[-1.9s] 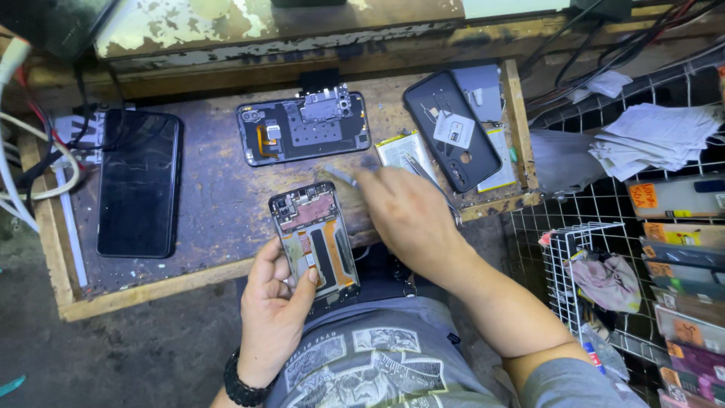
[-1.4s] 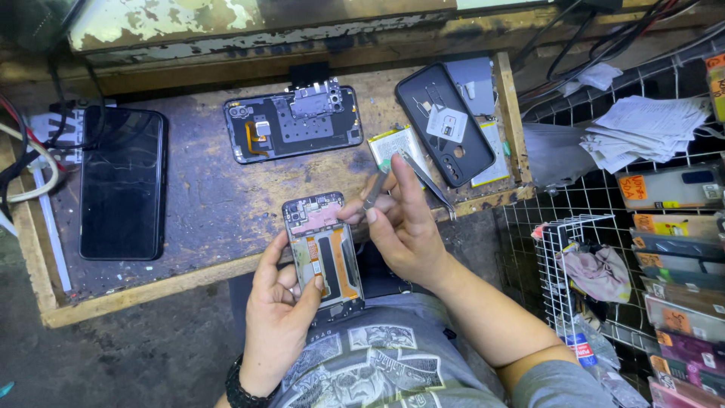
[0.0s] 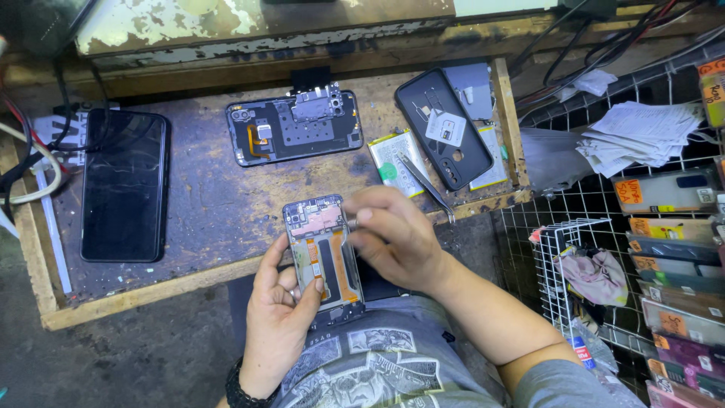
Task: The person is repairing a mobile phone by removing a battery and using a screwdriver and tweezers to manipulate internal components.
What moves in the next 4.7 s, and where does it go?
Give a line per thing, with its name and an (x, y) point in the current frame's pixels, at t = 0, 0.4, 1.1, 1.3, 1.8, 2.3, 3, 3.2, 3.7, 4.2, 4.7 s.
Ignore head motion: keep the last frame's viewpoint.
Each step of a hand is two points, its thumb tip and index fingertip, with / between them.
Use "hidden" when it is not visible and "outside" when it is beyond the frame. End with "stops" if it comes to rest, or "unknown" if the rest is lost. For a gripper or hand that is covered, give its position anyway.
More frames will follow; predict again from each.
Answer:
black tweezers: (428, 186) (428, 186) (428, 186) (428, 186) (428, 186) (428, 186) (428, 186) (428, 186) (428, 186) (420, 181) (414, 177)
silver precision screwdriver: (360, 221) (358, 221) (361, 220) (363, 221) (375, 219) (375, 218) (386, 197) (377, 154) (361, 115) (366, 159) (353, 206)
right hand: (352, 239)/(365, 217) (352, 227)/(356, 203) (365, 225)/(364, 202) (358, 228)/(364, 203) (374, 226)/(385, 197) (372, 225)/(387, 194) (383, 208)/(408, 175) (374, 166)/(402, 118) (356, 130)/(376, 80) (372, 167)/(381, 121) (413, 198)/(421, 174)

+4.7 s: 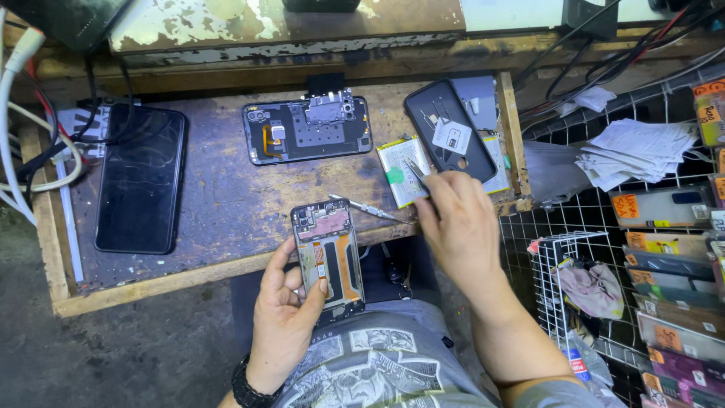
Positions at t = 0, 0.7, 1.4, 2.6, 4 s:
black tweezers: (423, 181) (435, 212) (400, 222) (394, 206) (389, 225)
right hand: (419, 201)/(428, 178) (403, 218)/(415, 202) (374, 222)/(389, 208) (369, 212)/(374, 199) (363, 218)/(370, 209)

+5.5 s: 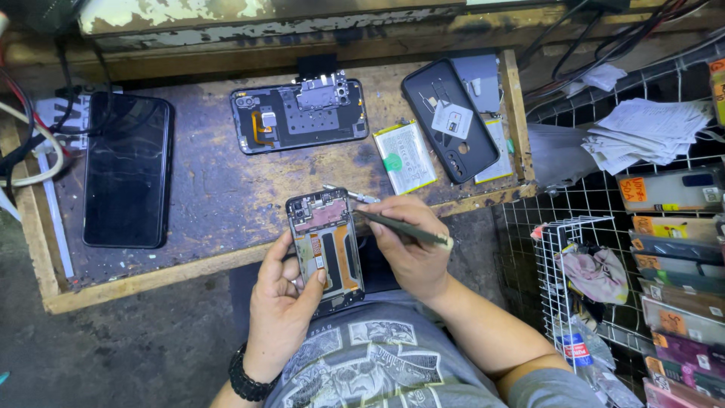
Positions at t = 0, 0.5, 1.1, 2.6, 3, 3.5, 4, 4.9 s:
black tweezers: (402, 228) (390, 237) (390, 250) (378, 271) stops
left hand: (320, 277)/(291, 229) (320, 278)/(280, 222) (322, 276)/(318, 235) stops
right hand: (378, 226)/(383, 212) (363, 232)/(368, 220) (350, 229)/(361, 217) (360, 248)/(367, 243) (361, 252)/(367, 247) (362, 256)/(366, 251) (360, 249)/(368, 243) (359, 251)/(364, 249)

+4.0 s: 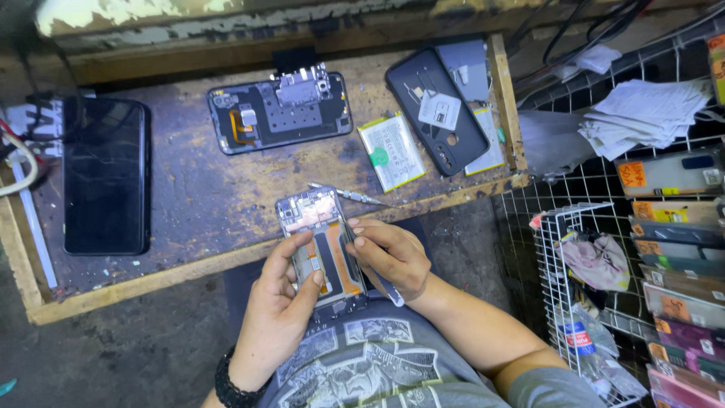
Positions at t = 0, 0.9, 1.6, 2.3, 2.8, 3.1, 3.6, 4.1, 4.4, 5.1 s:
black tweezers: (373, 266) (371, 267) (366, 270) (368, 267) (373, 265) (391, 264) (367, 215) (362, 220) (361, 210) (363, 204)
right hand: (350, 246)/(356, 241) (349, 249)/(353, 247) (346, 253)/(349, 248) (347, 246)/(355, 242) (347, 248)/(358, 237) (365, 245)/(372, 233) (340, 218)/(340, 199) (334, 219)/(337, 204) (331, 213)/(335, 197) (334, 212)/(334, 195)

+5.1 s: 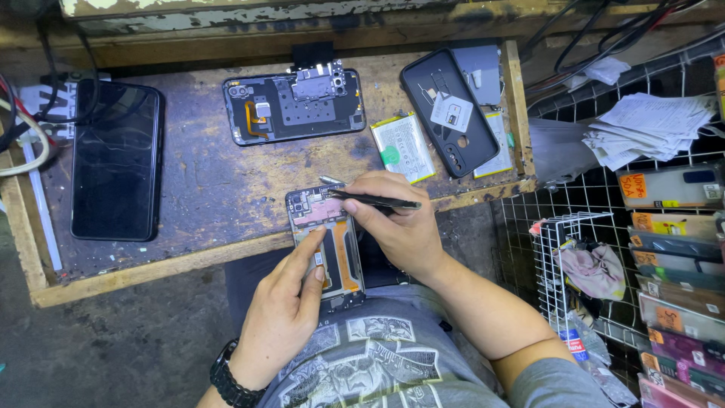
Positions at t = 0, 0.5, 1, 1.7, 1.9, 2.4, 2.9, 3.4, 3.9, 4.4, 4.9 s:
black tweezers: (375, 199) (325, 219) (301, 219) (400, 175) (430, 162) (396, 214) (389, 208) (391, 210) (370, 159) (407, 166) (400, 245)
left hand: (319, 270)/(319, 230) (319, 269)/(319, 229) (318, 272)/(318, 229) (315, 270)/(319, 228) (315, 268)/(318, 227) (319, 273)/(302, 217) (317, 275)/(282, 215) (316, 274)/(286, 214) (316, 274)/(287, 213) (316, 272)/(289, 210) (315, 272)/(283, 213)
right hand: (346, 207)/(346, 190) (337, 211)/(327, 198) (330, 210)/(333, 199) (361, 163)/(350, 150) (396, 151)/(386, 133) (365, 210)/(369, 193) (359, 211)/(358, 196) (365, 214)/(352, 203) (360, 192)/(341, 184) (378, 183)/(371, 166) (373, 237)/(384, 224)

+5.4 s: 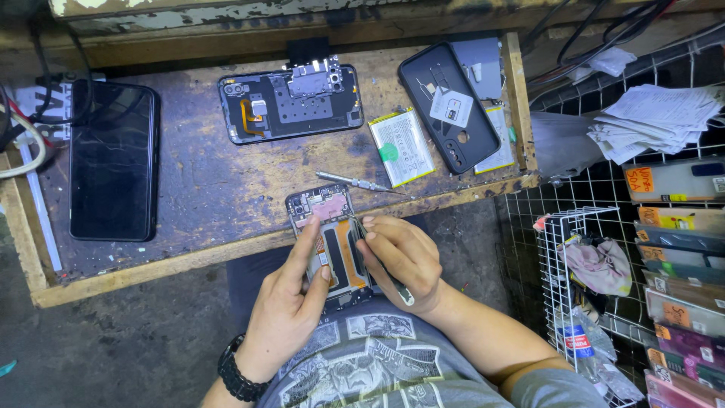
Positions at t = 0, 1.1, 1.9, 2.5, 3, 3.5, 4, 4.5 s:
black tweezers: (383, 264) (386, 266) (384, 262) (401, 212) (402, 255) (395, 254) stops
left hand: (328, 271)/(314, 212) (333, 270)/(346, 218) (330, 269)/(344, 214) (333, 270)/(345, 215) (332, 270)/(346, 216) stops
right hand: (359, 241)/(369, 234) (360, 241)/(368, 231) (360, 239)/(367, 231) (376, 204)/(380, 187) (370, 231)/(378, 221) (368, 236)/(374, 231) stops

